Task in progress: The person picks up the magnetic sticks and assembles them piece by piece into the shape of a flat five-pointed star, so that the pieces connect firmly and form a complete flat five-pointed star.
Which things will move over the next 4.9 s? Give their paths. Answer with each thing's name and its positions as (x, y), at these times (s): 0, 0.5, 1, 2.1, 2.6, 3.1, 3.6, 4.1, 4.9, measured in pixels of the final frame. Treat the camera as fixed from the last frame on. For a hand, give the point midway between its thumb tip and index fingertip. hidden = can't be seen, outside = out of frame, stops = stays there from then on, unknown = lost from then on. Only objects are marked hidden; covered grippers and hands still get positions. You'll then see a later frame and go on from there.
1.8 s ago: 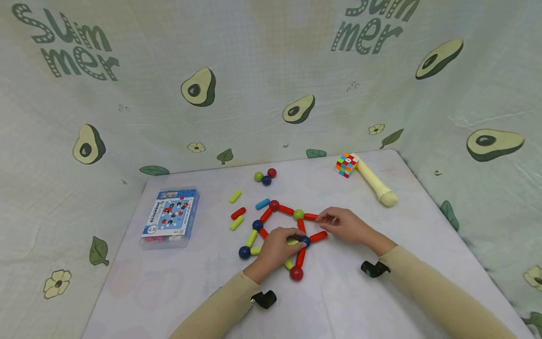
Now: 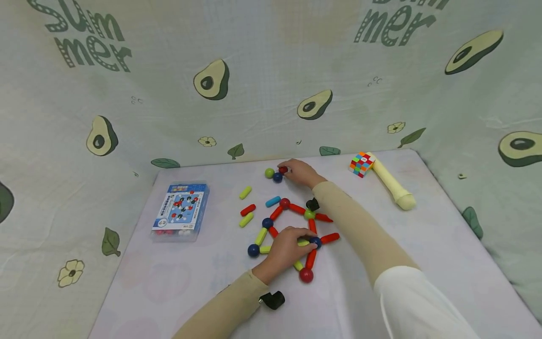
red magnetic ball: (283, 170) (298, 172) (322, 186) (341, 221) (341, 221) (342, 222) (341, 226) stops
left hand: (320, 245) (319, 245) (319, 246) (319, 246) (319, 246) (324, 243) (329, 243) (329, 251) (320, 247)
right hand: (283, 171) (298, 175) (322, 189) (343, 223) (342, 224) (343, 229) (339, 233) stops

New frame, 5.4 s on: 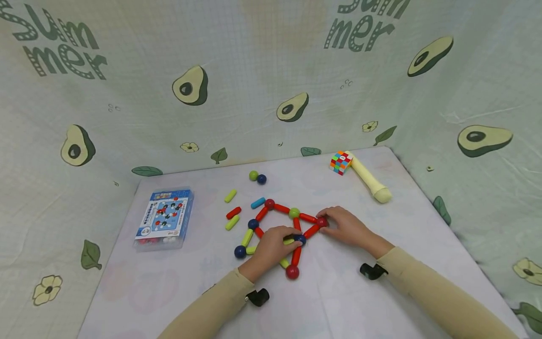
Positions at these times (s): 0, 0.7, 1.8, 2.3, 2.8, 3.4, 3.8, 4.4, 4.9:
magnetic stick and ball star frame: (277, 233) (278, 229) (296, 225) (299, 214) stops
red magnetic ball: (323, 222) (321, 220) (316, 193) (316, 184) stops
lime green magnetic stick: (232, 223) (232, 223) (232, 223) (232, 223) (232, 223) (232, 223) (232, 222) (262, 234) (271, 234)
left hand: (304, 242) (261, 223) (282, 244) (286, 232) (285, 231) (246, 222) (234, 224) (263, 238) (270, 238)
right hand: (322, 227) (311, 237) (322, 218) (323, 206) (323, 206) (293, 224) (284, 232) stops

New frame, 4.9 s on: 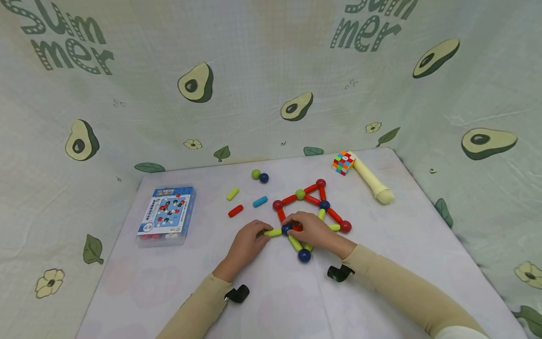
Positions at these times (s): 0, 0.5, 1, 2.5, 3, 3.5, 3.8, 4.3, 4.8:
light blue magnetic stick: (260, 202) (260, 202) (260, 202) (267, 210) stops
left hand: (272, 237) (272, 235) (271, 230) (265, 214) (265, 216) (265, 213) (260, 200) (261, 181) (265, 179)

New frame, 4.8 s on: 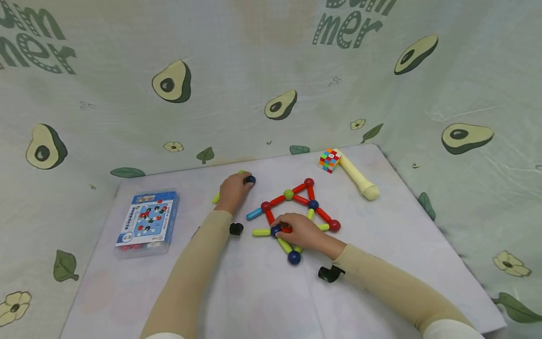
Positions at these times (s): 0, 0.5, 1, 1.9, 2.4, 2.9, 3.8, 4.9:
dark blue magnetic ball: (251, 180) (249, 186) (245, 198) (241, 220) (243, 223) (248, 228) stops
left hand: (251, 180) (251, 187) (246, 199) (242, 222) (243, 224) (247, 229) (250, 228) (265, 208)
right hand: (276, 234) (275, 234) (276, 235) (276, 235) (276, 235) (276, 235) (276, 235) (317, 220)

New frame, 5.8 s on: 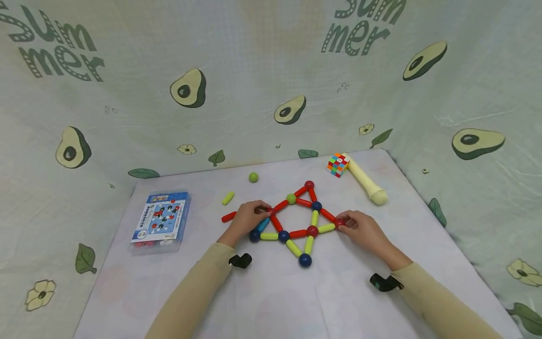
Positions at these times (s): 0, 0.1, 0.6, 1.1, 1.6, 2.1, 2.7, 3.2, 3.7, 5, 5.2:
red magnetic ball: (309, 186) (304, 185) (280, 185) (275, 186) stops
lime green magnetic stick: (268, 236) (268, 239) (276, 250) (286, 252) stops
light blue magnetic stick: (263, 224) (261, 228) (263, 243) (272, 247) stops
dark blue magnetic ball: (255, 236) (254, 240) (263, 258) (274, 263) stops
red magnetic stick: (229, 217) (229, 217) (229, 217) (229, 217) (229, 217) (229, 216) (248, 224) (254, 230) (256, 225) stops
left hand: (271, 213) (269, 215) (265, 229) (270, 235) (254, 226) (227, 218) (247, 227) (252, 232) (254, 225) (225, 200) (228, 201)
right hand: (341, 226) (340, 223) (326, 203) (323, 198) (308, 208) (280, 228) (268, 235) stops

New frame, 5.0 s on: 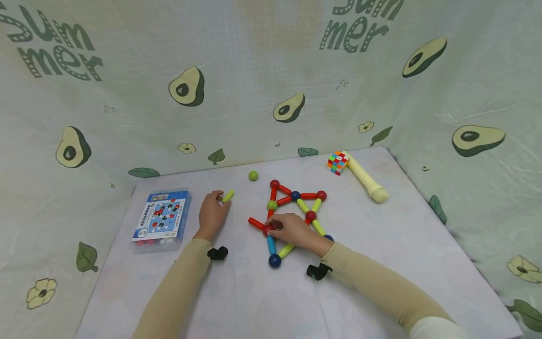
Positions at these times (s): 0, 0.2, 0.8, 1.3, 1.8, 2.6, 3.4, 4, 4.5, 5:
lime green magnetic stick: (228, 196) (229, 196) (241, 201) (254, 203) (260, 202) stops
left hand: (225, 199) (228, 199) (240, 204) (253, 204) (258, 202) (256, 204) (244, 199) (246, 189) (249, 178) (254, 177)
right hand: (267, 233) (267, 233) (267, 233) (267, 233) (267, 233) (267, 233) (272, 206) stops

